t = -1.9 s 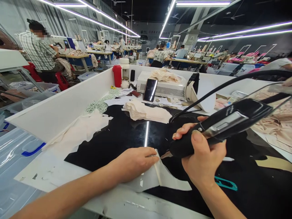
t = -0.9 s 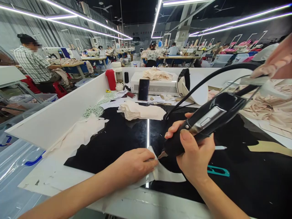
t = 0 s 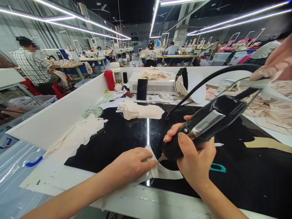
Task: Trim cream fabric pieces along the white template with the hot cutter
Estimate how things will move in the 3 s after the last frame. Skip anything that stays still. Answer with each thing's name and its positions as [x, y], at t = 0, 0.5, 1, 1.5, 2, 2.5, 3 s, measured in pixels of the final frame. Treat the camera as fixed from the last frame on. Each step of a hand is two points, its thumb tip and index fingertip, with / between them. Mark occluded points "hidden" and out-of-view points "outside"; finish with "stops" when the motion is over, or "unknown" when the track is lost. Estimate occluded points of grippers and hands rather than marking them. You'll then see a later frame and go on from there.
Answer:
black handheld hot cutter: [205, 126] [238, 139] [238, 140] [228, 133] [217, 129] [207, 124] [215, 112]
cream fabric piece: [154, 169] [141, 161] [139, 160] [141, 161] [141, 162] [142, 161] [143, 164]
left hand: [149, 164]/[154, 165] [159, 172]/[160, 172] [159, 174]/[159, 171] [160, 177]/[163, 173] [162, 179]/[164, 174] [162, 180]/[164, 173] [144, 147]/[141, 148]
right hand: [178, 130]/[186, 120] [199, 142]/[206, 129] [197, 144]/[205, 130] [190, 138]/[198, 126] [183, 133]/[191, 123] [180, 130]/[188, 120] [183, 138]/[188, 128]

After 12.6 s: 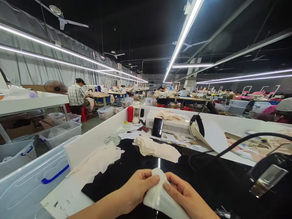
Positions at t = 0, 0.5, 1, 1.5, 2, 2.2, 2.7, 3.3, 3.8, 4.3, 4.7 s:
cream fabric piece: [161, 196] [161, 146] [158, 149] stops
cream fabric piece: [96, 162] [96, 162] [96, 162] [96, 162] [98, 164] [99, 165] [100, 178] outside outside outside [155, 211]
left hand: [164, 175]/[161, 184] [149, 133]/[147, 138] [147, 138]/[144, 137] [115, 147]/[113, 143] unknown
right hand: [162, 182]/[157, 187] [172, 144]/[173, 146] [168, 145]/[171, 142] [169, 166]/[167, 165] [162, 182]/[160, 182] [159, 186]/[157, 186] [149, 187]/[148, 175] [143, 202]/[139, 198] [140, 215]/[146, 216] outside [170, 192]/[155, 189]

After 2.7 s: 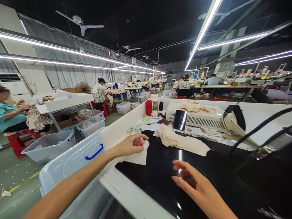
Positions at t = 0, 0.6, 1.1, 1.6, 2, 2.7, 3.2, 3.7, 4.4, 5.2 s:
black handheld hot cutter: [271, 152] [271, 152] [271, 152] [271, 152] [271, 152] [271, 152] [271, 152] [271, 152] outside outside
cream fabric piece: [135, 153] [173, 187] [180, 189] [179, 190] [181, 190] [181, 192] [182, 189] [181, 191] stops
left hand: [143, 150]/[148, 142] [178, 174]/[171, 166] [184, 171]/[169, 172] [175, 167]/[170, 174] outside/[178, 199] outside/[190, 208] [165, 193]/[167, 191] [184, 202]/[187, 198] outside outside
right hand: [172, 174]/[171, 165] [168, 184]/[163, 182] [165, 194]/[170, 198] [165, 199]/[176, 210] [195, 184]/[178, 178] [209, 197]/[187, 188] outside outside [286, 185]/outside [261, 205]/[278, 186]

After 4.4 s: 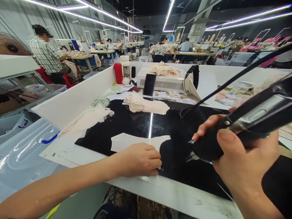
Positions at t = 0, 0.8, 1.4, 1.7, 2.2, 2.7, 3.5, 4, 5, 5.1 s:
black handheld hot cutter: [249, 122] [214, 140] [212, 141] [210, 140] [207, 141] [206, 141] [206, 138] [204, 137] [207, 134] [206, 134]
left hand: [160, 172]/[155, 166] [162, 165]/[159, 170] [162, 161]/[159, 162] [159, 160]/[160, 166] [157, 166]/[160, 167] stops
right hand: [209, 124]/[231, 115] [190, 145]/[204, 126] [188, 144]/[203, 125] [188, 144]/[204, 127] [187, 144]/[203, 127] [186, 144]/[203, 127] [186, 139]/[204, 124] [185, 139]/[203, 124] [185, 135]/[203, 121] [183, 136]/[201, 121]

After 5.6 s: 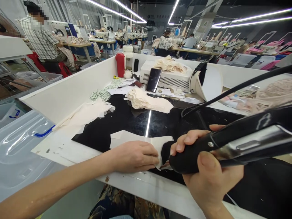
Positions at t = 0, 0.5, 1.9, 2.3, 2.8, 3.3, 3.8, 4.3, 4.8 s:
black handheld hot cutter: [235, 141] [262, 124] [247, 126] [243, 126] [249, 131] [272, 138] [253, 128] [257, 130] [247, 129]
cream fabric piece: [142, 144] [136, 153] [132, 153] [131, 153] [132, 153] [137, 155] stops
left hand: [157, 166]/[158, 166] [156, 173]/[159, 169] [161, 162]/[162, 157] [160, 162]/[162, 156] [160, 161]/[163, 156] [157, 165]/[158, 161] [158, 164]/[160, 161] stops
right hand: [195, 146]/[212, 129] [215, 122]/[232, 122] [206, 125]/[221, 125] [207, 126]/[216, 128] [206, 132]/[216, 128] [215, 138]/[230, 133] [208, 129]/[223, 122] [208, 129]/[225, 121] [201, 130]/[217, 122]

